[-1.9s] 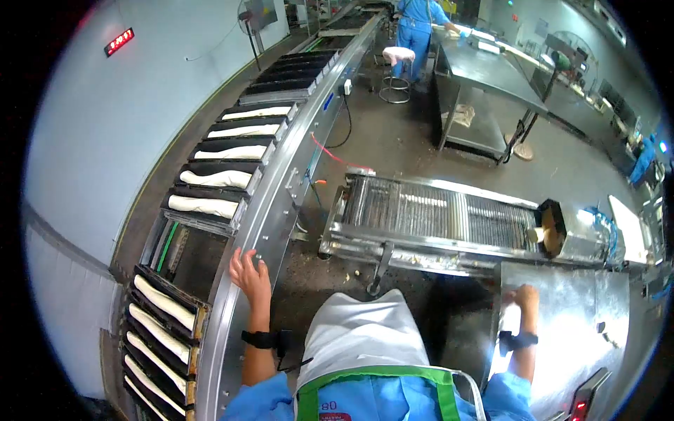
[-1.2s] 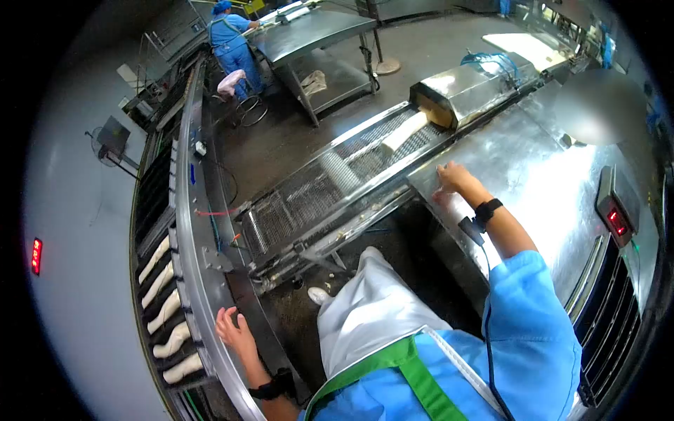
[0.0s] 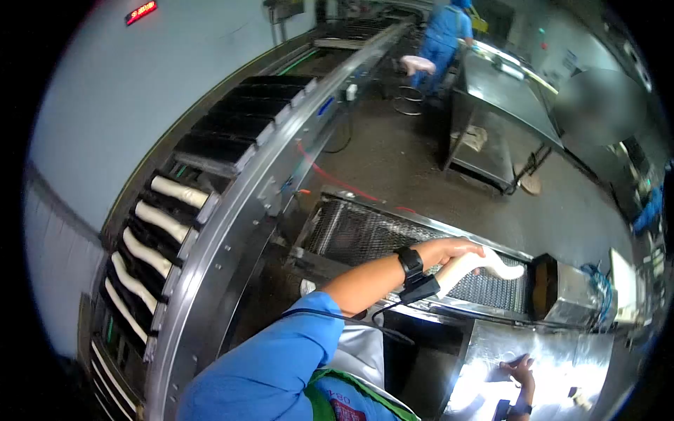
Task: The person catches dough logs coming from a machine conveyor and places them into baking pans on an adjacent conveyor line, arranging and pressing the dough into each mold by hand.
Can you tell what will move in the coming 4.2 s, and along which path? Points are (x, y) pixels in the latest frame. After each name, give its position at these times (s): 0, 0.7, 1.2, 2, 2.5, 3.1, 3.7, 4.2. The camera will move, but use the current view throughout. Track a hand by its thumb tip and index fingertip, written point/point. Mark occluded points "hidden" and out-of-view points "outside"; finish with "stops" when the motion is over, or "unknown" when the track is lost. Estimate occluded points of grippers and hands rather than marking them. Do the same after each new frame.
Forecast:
white dough log: (476, 263) (210, 132) (221, 144) (170, 211) stops
white dough log: hidden hidden (506, 239) (506, 239) (482, 213) (292, 77) (187, 186) (187, 186)
left hand: (482, 254)/(481, 260) (220, 125)/(226, 129) (240, 157)/(244, 152) (482, 226)/(483, 215) (489, 201)/(489, 213) (285, 71)/(296, 73) (474, 217)/(472, 207) (503, 242)/(500, 236)
right hand: (498, 370)/(521, 361) (494, 323)/(522, 313) (499, 320)/(525, 312) (508, 320)/(534, 321) unknown

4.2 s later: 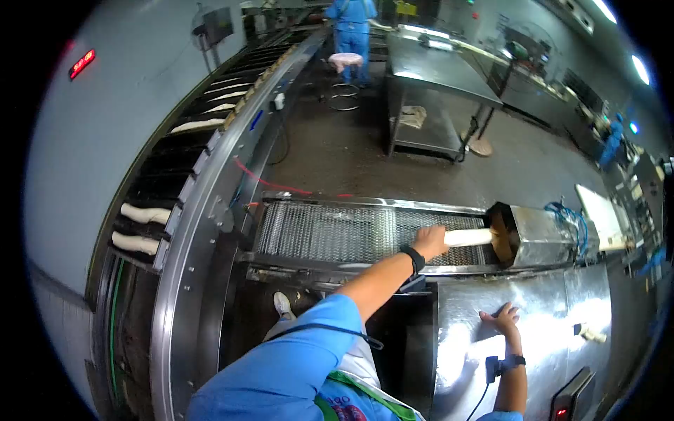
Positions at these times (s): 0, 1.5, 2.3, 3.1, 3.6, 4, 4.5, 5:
white dough log: (467, 238) (121, 258) (96, 329) stops
white dough log: hidden (483, 242) (457, 217) (106, 273) stops
white dough log: hidden hidden hidden hidden hidden hidden (162, 284) (117, 311)
black five-slot baking pan: (163, 189) (131, 253) (122, 285) (119, 279) (120, 269) (111, 279) (114, 310) (114, 335)
left hand: (447, 245)/(442, 237) (155, 227)/(147, 226) (144, 278)/(141, 273) (147, 266)/(144, 263) (146, 259)/(141, 255) (149, 282)/(144, 274) (144, 307)/(136, 300) (133, 337)/(126, 325)
right hand: (479, 316)/(512, 304) (474, 296)/(484, 284) (456, 169)/(456, 165) (188, 230)/(182, 203) (484, 241)/(486, 237) (488, 239)/(490, 232) (261, 217)/(275, 159) (176, 332)/(154, 315)

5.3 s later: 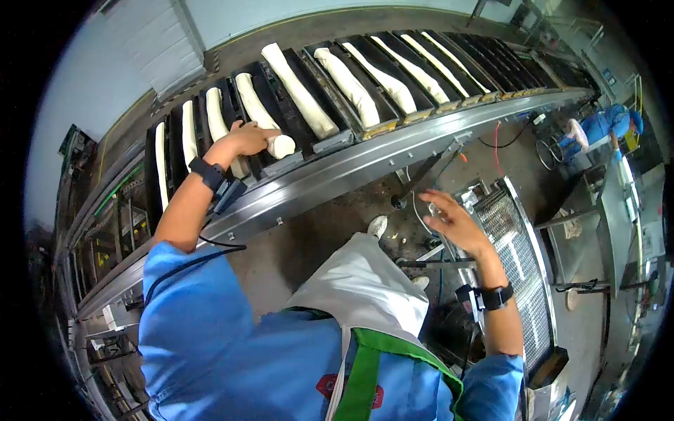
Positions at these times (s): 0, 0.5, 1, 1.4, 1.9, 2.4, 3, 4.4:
white dough log: (260, 114) (314, 52) (471, 37) (471, 37) (471, 37) (471, 37) hidden hidden
white dough log: hidden hidden hidden (583, 309) (588, 287) (570, 87) (427, 76) (442, 72)
black five-slot baking pan: hidden hidden (532, 66) (532, 66) (532, 66) (532, 66) (532, 66) (503, 72)
left hand: (263, 139)/(278, 131) (315, 89)/(314, 88) (332, 102)/(318, 104) (436, 84)/(431, 84) (460, 100)/(459, 96) (464, 96)/(446, 83) (436, 98)/(416, 94) (458, 92)/(455, 86)
right hand: (429, 221)/(424, 197) (505, 219)/(501, 206) (558, 252)/(563, 235) (572, 288)/(574, 283) (590, 274)/(593, 271) (609, 104)/(608, 100) (539, 219)/(545, 205) (632, 149)/(631, 146)

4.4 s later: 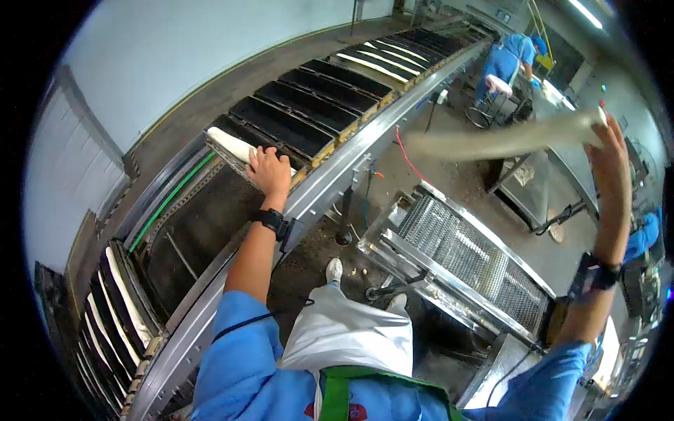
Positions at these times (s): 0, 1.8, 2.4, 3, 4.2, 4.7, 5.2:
white dough log: (242, 149) hidden (219, 145) stops
white dough log: (505, 139) hidden (291, 131) (257, 149) stops
white dough log: hidden (535, 310) (536, 311) (503, 153) (295, 137) stops
white dough log: hidden hidden hidden hidden (537, 331) (537, 329) (529, 186)
black five-slot baking pan: (300, 116) hidden (322, 118) (301, 121) (325, 141) (301, 137) (291, 136)
left hand: (279, 157)/(273, 150) (299, 151)/(293, 148) (308, 158)/(306, 144) (320, 161)/(319, 152) (294, 178)/(298, 165) (263, 185)/(267, 173) (270, 200)/(272, 185)
right hand: (596, 125)/(589, 113) (518, 330)/(525, 323) (514, 303)/(517, 298) (577, 128)/(578, 115) (516, 339)/(525, 327) (521, 313)/(522, 312) (600, 162)/(596, 156)

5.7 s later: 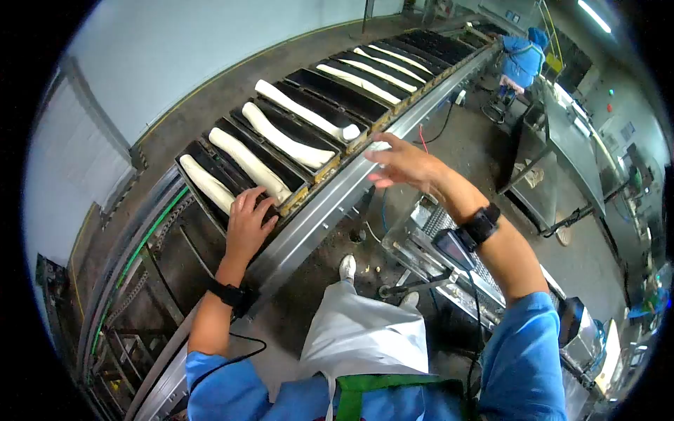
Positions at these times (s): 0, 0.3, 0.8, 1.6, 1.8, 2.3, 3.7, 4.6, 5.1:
white dough log: (307, 113) (307, 113) (322, 110) (354, 77) (387, 49) (450, 44) (450, 44) (450, 44) hidden
white dough log: hidden hidden hidden (598, 245) (608, 176) (504, 43) (504, 43) (504, 43) hidden
white dough log: hidden hidden hidden hidden hidden hidden hidden (417, 65) (406, 74)
black five-slot baking pan: (284, 142) (291, 143) (285, 135) (285, 135) (290, 118) (303, 119) (212, 168) (212, 168) hidden
left hand: (274, 218)/(272, 201) (277, 215)/(273, 201) (326, 124)/(326, 119) (357, 121)/(348, 113) (389, 107)/(380, 102) (395, 96)/(380, 81) (449, 101)/(448, 87) (426, 93)/(419, 80) (424, 98)/(416, 90)
right hand: (372, 152)/(375, 144) (489, 212)/(483, 208) (554, 306)/(562, 293) (596, 227)/(596, 227) (631, 161)/(628, 157) (524, 77)/(498, 62) (582, 216)/(584, 213) (478, 80)/(469, 77) (540, 188)/(541, 187)

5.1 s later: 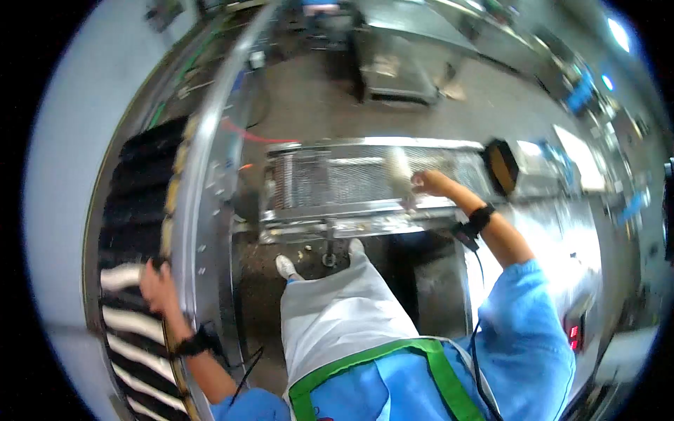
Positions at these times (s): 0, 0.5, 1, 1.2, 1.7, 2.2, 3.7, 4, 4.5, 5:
white dough log: (123, 277) (117, 297) (114, 277) (123, 279) stops
white dough log: hidden hidden hidden (503, 166) (126, 117) (120, 241) stops
white dough log: hidden hidden hidden hidden hidden hidden (494, 177) (416, 114) (133, 200) (133, 200)
black five-slot baking pan: (142, 205) (136, 209) (136, 195) (134, 196) (132, 201) (134, 194) (134, 212) (134, 206) (135, 207) (139, 193)
left hand: (162, 266)/(149, 261) (142, 282)/(132, 287) (148, 269)/(134, 262) (158, 256)/(146, 243) (156, 251)/(143, 240) (158, 245)/(143, 234) (161, 237)/(157, 238) (160, 233)/(158, 233) (160, 236)/(157, 237) (160, 225)/(157, 222)
right hand: (411, 191)/(413, 182) (471, 192)/(469, 175) (481, 173)/(481, 166) (489, 129)/(493, 123) (131, 47)/(150, 43) (231, 176)/(233, 167) (480, 154)/(481, 149) (489, 33)/(478, 21) (155, 199)/(156, 177) (425, 187)/(426, 175)

